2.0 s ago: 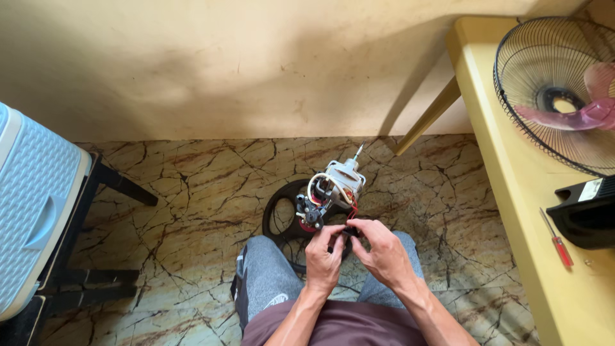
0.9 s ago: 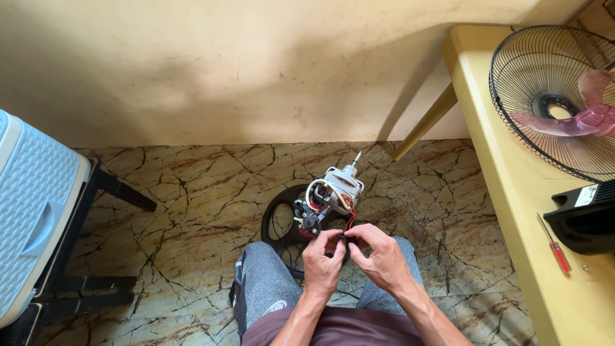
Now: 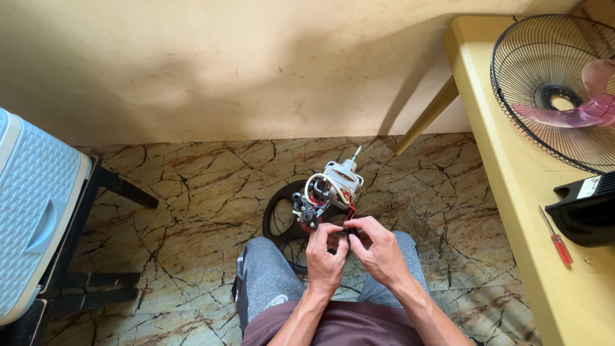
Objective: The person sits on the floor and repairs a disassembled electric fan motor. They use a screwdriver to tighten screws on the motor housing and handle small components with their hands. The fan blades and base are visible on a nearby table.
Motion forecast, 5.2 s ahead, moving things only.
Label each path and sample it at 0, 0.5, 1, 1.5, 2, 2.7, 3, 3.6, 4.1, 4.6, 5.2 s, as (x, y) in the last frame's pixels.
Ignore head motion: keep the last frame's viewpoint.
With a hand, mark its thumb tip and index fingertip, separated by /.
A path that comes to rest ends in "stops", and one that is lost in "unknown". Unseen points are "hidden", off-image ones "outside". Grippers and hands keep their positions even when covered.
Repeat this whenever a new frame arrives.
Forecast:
small black plastic component: (347, 231) (347, 230) (347, 230) (346, 230) (347, 229) (350, 228) (349, 229) (345, 237) (346, 248) stops
left hand: (345, 235)/(340, 228) (344, 232)/(340, 230) (343, 230)/(343, 229) (346, 233)/(341, 226) (343, 230)/(341, 227) (348, 234)/(344, 230) (347, 235)/(343, 231) (345, 241)/(342, 238) (345, 252)/(345, 246) stops
right hand: (351, 237)/(348, 224) (351, 235)/(349, 222) (351, 236)/(350, 223) (351, 236)/(349, 222) (351, 237)/(351, 221) (357, 234)/(355, 218) (356, 235)/(354, 219) (355, 239)/(358, 222) (355, 248)/(348, 243) stops

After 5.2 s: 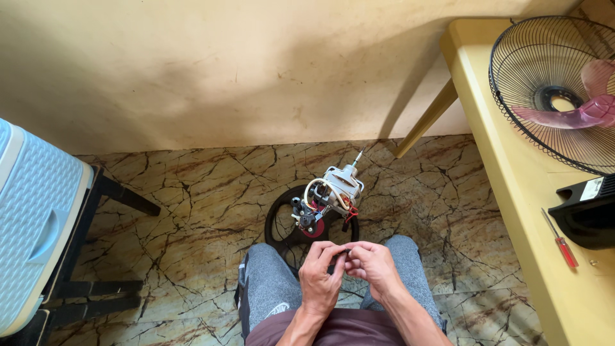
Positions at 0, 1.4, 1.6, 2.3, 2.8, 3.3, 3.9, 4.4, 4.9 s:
small black plastic component: (344, 252) (340, 239) (340, 235) hidden hidden hidden hidden hidden hidden
left hand: (342, 255)/(343, 246) (337, 244)/(335, 239) (336, 242)/(337, 236) (331, 219)/(330, 213) (330, 217)/(329, 212) stops
right hand: (352, 250)/(344, 248) (357, 245)/(349, 240) (354, 241)/(348, 235) (354, 227)/(351, 216) (354, 231)/(349, 224) (342, 226)/(340, 208) (340, 226)/(343, 211) (339, 223)/(339, 216) (337, 215)/(339, 211)

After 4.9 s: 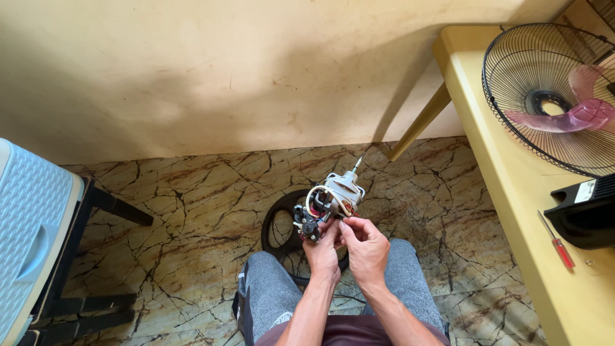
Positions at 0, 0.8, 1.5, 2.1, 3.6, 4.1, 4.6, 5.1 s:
right hand: (343, 225)/(344, 220) (342, 228)/(350, 222) (346, 231)/(350, 222) (353, 237)/(356, 223) (355, 238)/(357, 226) stops

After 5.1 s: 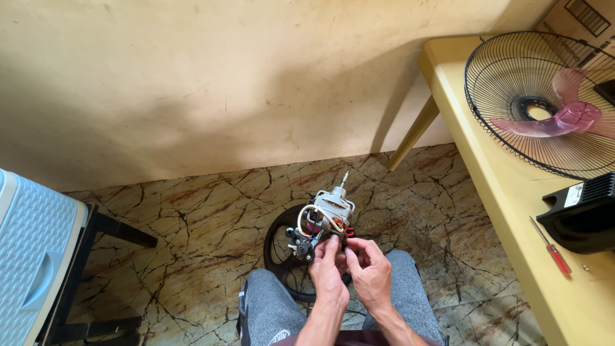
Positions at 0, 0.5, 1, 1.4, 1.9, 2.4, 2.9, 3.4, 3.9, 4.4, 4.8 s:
red-handled screwdriver: (552, 249) (552, 249) (552, 249) (552, 249) (553, 237) (442, 250) (347, 262) (331, 273) (331, 272) (330, 272) (326, 271)
left hand: (332, 239)/(333, 239) (326, 239)/(332, 240) (329, 237)/(331, 238) (344, 248)/(367, 249) (403, 242)/(410, 242) (382, 255)/(389, 252) (339, 276)/(343, 269) (326, 279)/(333, 274) (325, 277)/(333, 273) (321, 277)/(331, 273) (330, 279)/(327, 273)
right hand: (347, 251)/(349, 241) (347, 250)/(348, 239) (351, 250)/(354, 239) (414, 249)/(414, 245) (536, 251)/(552, 238) (473, 259)/(475, 247) (348, 264)/(343, 258) (336, 248)/(329, 249) (339, 246)/(331, 246) stops

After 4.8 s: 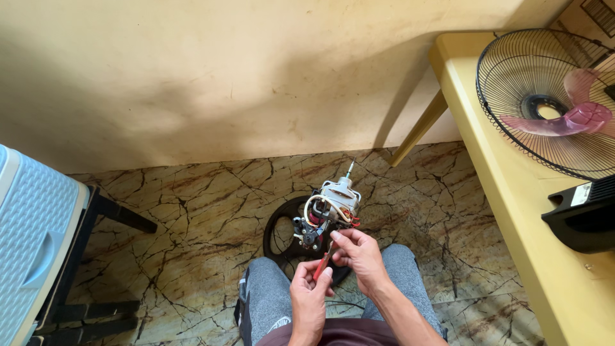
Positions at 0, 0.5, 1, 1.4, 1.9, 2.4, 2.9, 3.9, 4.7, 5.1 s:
red-handled screwdriver: (325, 259) (327, 257) (354, 270) (359, 252) (355, 257) (374, 246) hidden hidden hidden (372, 251)
left hand: (328, 268)/(325, 263) (324, 266)/(334, 267) (326, 250)/(329, 244) (333, 229)/(334, 224) (331, 230)/(330, 228) (335, 242)/(339, 241) (409, 247)/(414, 248) (457, 253)/(461, 254) (384, 249)/(388, 246) (334, 245)/(336, 239)
right hand: (338, 234)/(335, 237) (338, 235)/(332, 235) (353, 243)/(345, 244) (346, 234)/(345, 228) (342, 241)/(343, 237) (361, 241)/(360, 239) (464, 261)/(462, 259) (579, 261)/(585, 261) (428, 248)/(429, 245) (358, 249)/(357, 247)

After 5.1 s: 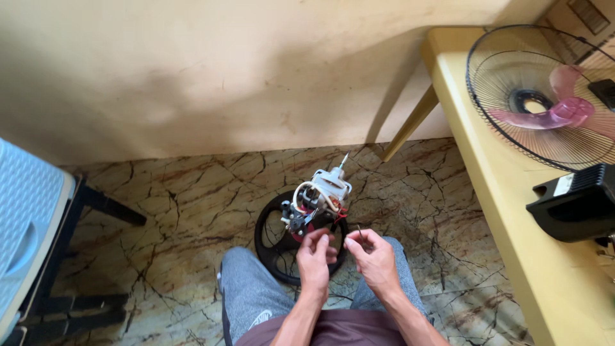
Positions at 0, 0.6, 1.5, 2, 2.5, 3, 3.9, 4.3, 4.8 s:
red-handled screwdriver: (362, 242) (345, 242) (348, 247) (351, 245) (347, 246) (344, 249) stops
left hand: (325, 237)/(327, 231) (327, 238)/(324, 233) (321, 237)/(316, 234) (326, 229)/(323, 225) (326, 223)/(323, 218) (324, 222)/(322, 217) stops
right hand: (348, 241)/(347, 239) (332, 233)/(331, 231) (333, 234)/(337, 226) (340, 223)/(338, 224) (335, 223)/(338, 223) (332, 224)/(334, 223) stops

